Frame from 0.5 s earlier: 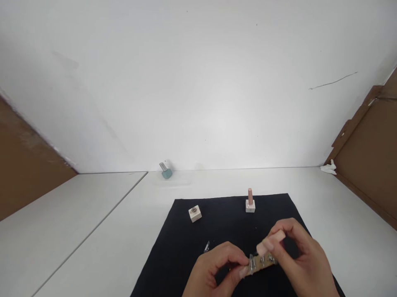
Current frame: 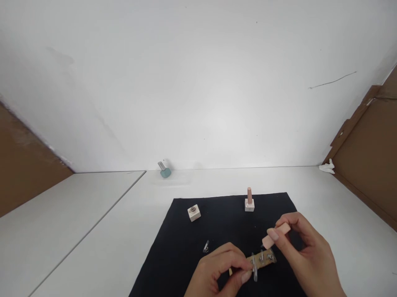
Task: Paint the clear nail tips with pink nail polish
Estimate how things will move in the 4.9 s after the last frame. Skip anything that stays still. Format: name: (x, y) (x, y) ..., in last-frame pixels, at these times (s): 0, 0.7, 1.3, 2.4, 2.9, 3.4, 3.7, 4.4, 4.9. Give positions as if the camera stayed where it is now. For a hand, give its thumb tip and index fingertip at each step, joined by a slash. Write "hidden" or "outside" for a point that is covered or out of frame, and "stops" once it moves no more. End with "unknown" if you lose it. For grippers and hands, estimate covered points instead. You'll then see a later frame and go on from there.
pink nail polish brush cap: (275, 236) (275, 236) (282, 219) (272, 239) (288, 217) (301, 240) (298, 258) (286, 264) (284, 266)
clear nail tip: (255, 271) (256, 274) (238, 241) hidden (240, 248) (246, 252) (266, 248) (264, 255) (260, 256)
left hand: (246, 269)/(255, 278) (246, 271)/(256, 278) (241, 242)/(241, 243) unknown
right hand: (268, 229)/(277, 237) (266, 229)/(276, 239) (282, 216)/(282, 214) (267, 230)/(276, 239) (282, 207)/(288, 218) (298, 215)/(286, 224) (275, 255)/(270, 234) (263, 261)/(258, 247) (260, 264)/(255, 252)

